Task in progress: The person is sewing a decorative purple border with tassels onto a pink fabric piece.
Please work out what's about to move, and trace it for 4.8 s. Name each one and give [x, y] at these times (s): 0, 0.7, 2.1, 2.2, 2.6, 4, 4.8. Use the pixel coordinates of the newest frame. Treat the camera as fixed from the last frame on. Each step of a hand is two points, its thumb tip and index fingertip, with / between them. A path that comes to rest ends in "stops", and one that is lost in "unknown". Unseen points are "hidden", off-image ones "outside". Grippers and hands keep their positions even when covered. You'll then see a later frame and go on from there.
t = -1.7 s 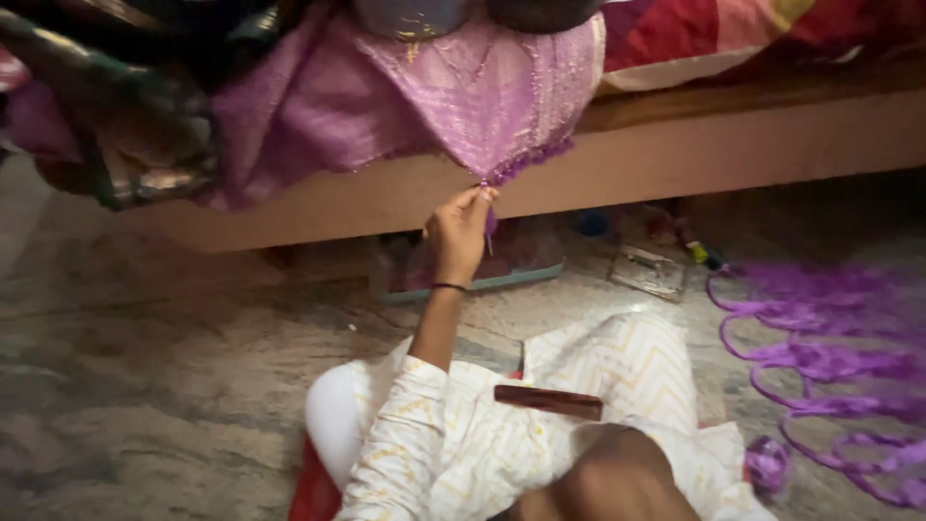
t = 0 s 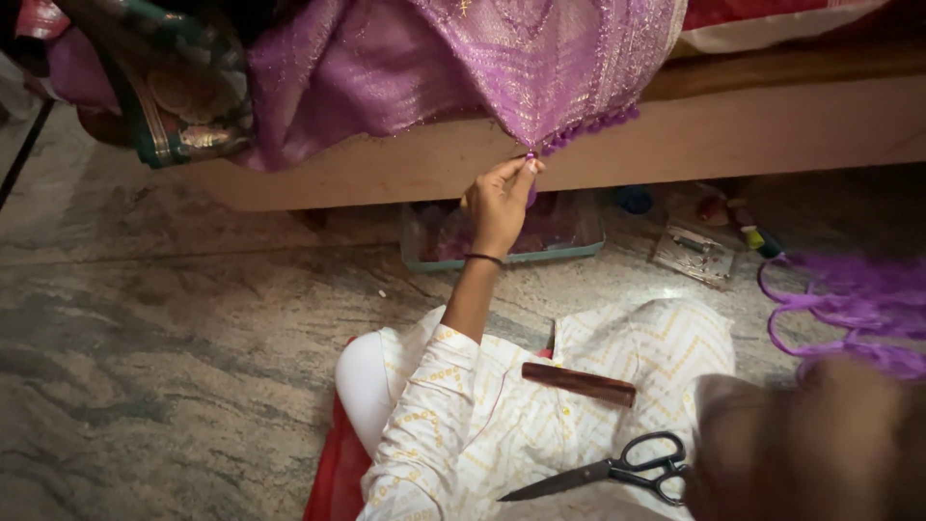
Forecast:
purple thread tassel with needle: [532, 191] [528, 197] [510, 197] [512, 195] [524, 199] [514, 190] hidden
right hand: outside [546, 163]/[549, 157] [512, 168]/[527, 150] [507, 164]/[508, 148] [533, 188]/[524, 165] [565, 166]/[555, 157] [511, 150]/[525, 142]

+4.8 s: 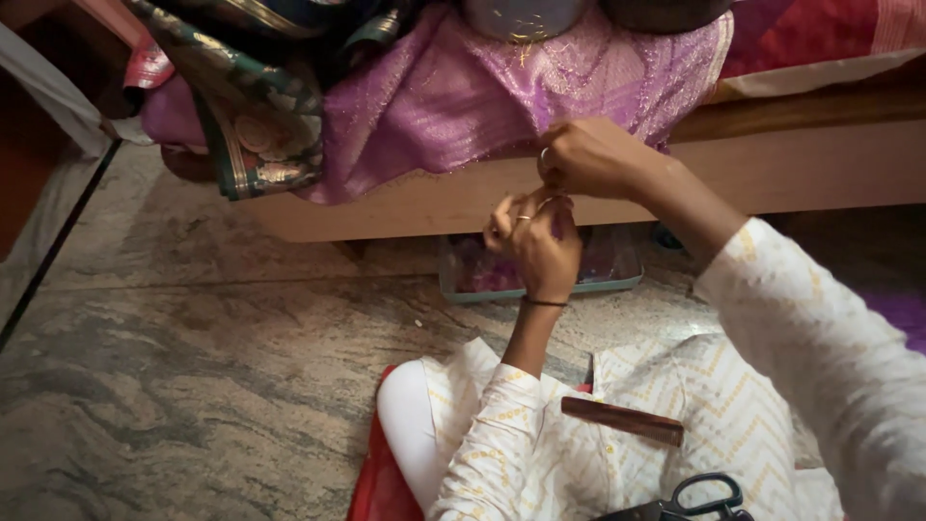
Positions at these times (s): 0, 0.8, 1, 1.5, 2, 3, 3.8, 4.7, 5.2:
pink fabric with gold pattern: [521, 94] [514, 105] [512, 105] [517, 111] [507, 111] [509, 117] [503, 114] [517, 112] [515, 111]
purple thread tassel with needle: hidden [545, 227] [544, 227] [545, 229] [546, 231] hidden [559, 239] [552, 222] [572, 226]
right hand: [548, 186]/[562, 179] [595, 211]/[586, 202] [603, 219]/[593, 209] [543, 181]/[543, 179] [585, 205]/[575, 198] [564, 223]/[555, 215] [567, 226]/[558, 212] [588, 218]/[578, 210] [583, 189]/[583, 188]

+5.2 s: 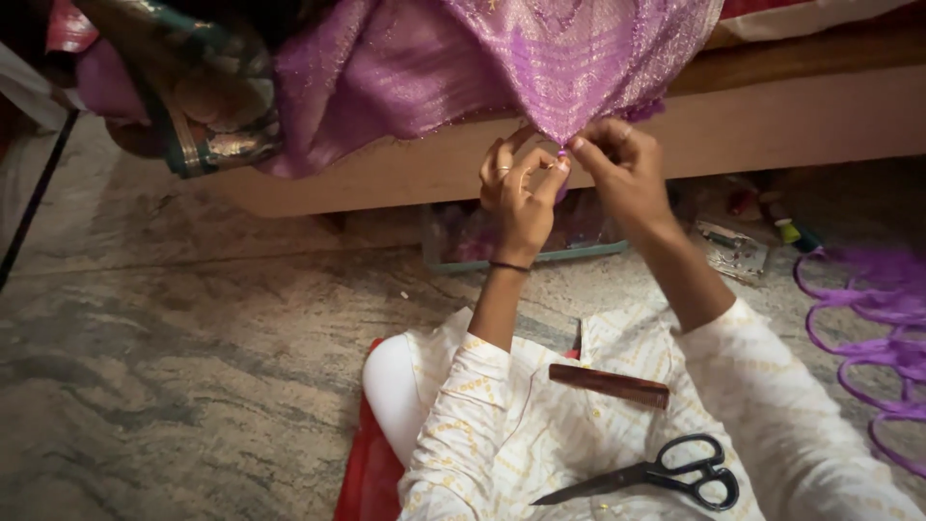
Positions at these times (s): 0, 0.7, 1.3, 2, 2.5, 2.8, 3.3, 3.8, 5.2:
thin gold thread: [566, 153] [543, 159] [571, 156] [573, 156] [574, 156] [575, 160] [570, 162] hidden hidden
left hand: [565, 164]/[556, 172] [559, 175]/[560, 154] [565, 161]/[565, 152] [569, 162]/[561, 157] [566, 158]/[567, 160] [568, 157]/[570, 159] [551, 157]/[550, 157] [582, 169]/[581, 157] [565, 140]/[562, 142]
right hand: [572, 146]/[572, 146] [570, 160]/[568, 159] [581, 153]/[582, 152] [576, 163]/[570, 147] [588, 160]/[583, 153] [584, 165]/[589, 154] [592, 163]/[590, 165] [596, 165]/[598, 162] [579, 151]/[580, 142]

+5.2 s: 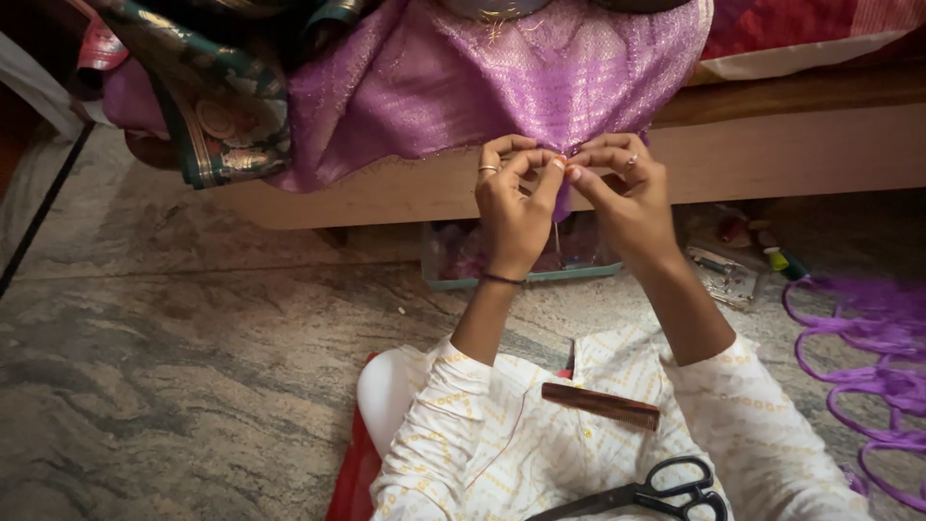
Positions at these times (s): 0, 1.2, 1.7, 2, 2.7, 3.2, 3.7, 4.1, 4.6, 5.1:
black-handled scissors: [639, 495] [639, 495] [639, 495] [639, 495] [639, 495] [639, 495] [639, 495] [639, 495] [631, 492] [678, 316]
purple thread tassel with needle: [561, 203] [576, 203] [581, 200] [586, 206] [595, 196] [595, 196] [595, 196] [595, 196] [595, 196] [582, 179]
thin gold thread: hidden hidden hidden hidden hidden [588, 179] [569, 189] [561, 185] [549, 176] [552, 177]
left hand: [559, 160]/[555, 162] [568, 167]/[567, 164] [569, 164]/[591, 168] [587, 156]/[599, 183] [513, 210]/[503, 229] [580, 168]/[576, 173] [548, 185]/[550, 184] [553, 201]/[557, 203] [537, 186]/[541, 190] [534, 193]/[532, 197]
right hand: [572, 170]/[573, 162] [585, 177]/[585, 173] [611, 152]/[610, 150] [607, 157]/[609, 160] [624, 171]/[627, 169] [603, 191]/[608, 185] [586, 199]/[595, 202] [566, 296]/[568, 280] [690, 519]/[673, 503] [680, 367]/[694, 381]

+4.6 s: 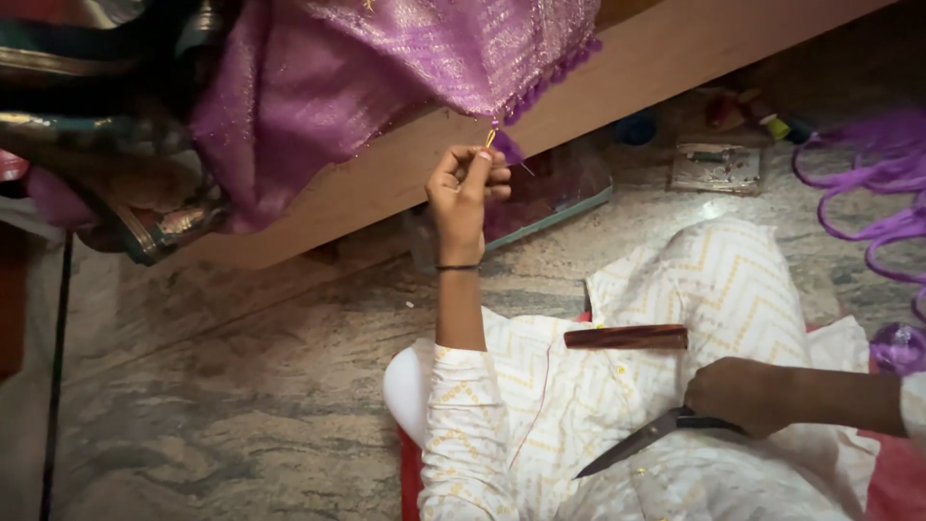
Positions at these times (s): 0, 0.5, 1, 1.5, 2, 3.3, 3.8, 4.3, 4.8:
black-handled scissors: [677, 418] [657, 242] [615, 239] [620, 241] [664, 219] [582, 136] [588, 139] [604, 142] [676, 429]
purple thread tassel with needle: [508, 149] [504, 141] [504, 146] [504, 149] [497, 155] [495, 179] [498, 182] [508, 178] [487, 211]
left hand: [483, 153]/[488, 155] [480, 162]/[480, 167] [473, 164]/[470, 171] [480, 164]/[480, 172] [486, 134]/[486, 125] [488, 160]/[502, 167] [489, 159]/[507, 158] [498, 160]/[511, 159] [466, 194]/[478, 184]
right hand: [744, 425]/[724, 415] [683, 287]/[703, 296] [643, 268]/[662, 284] [641, 269]/[667, 289] [696, 250]/[714, 269] [622, 205]/[647, 150] [632, 194]/[674, 160] [645, 199]/[671, 149] [746, 466]/[732, 431]

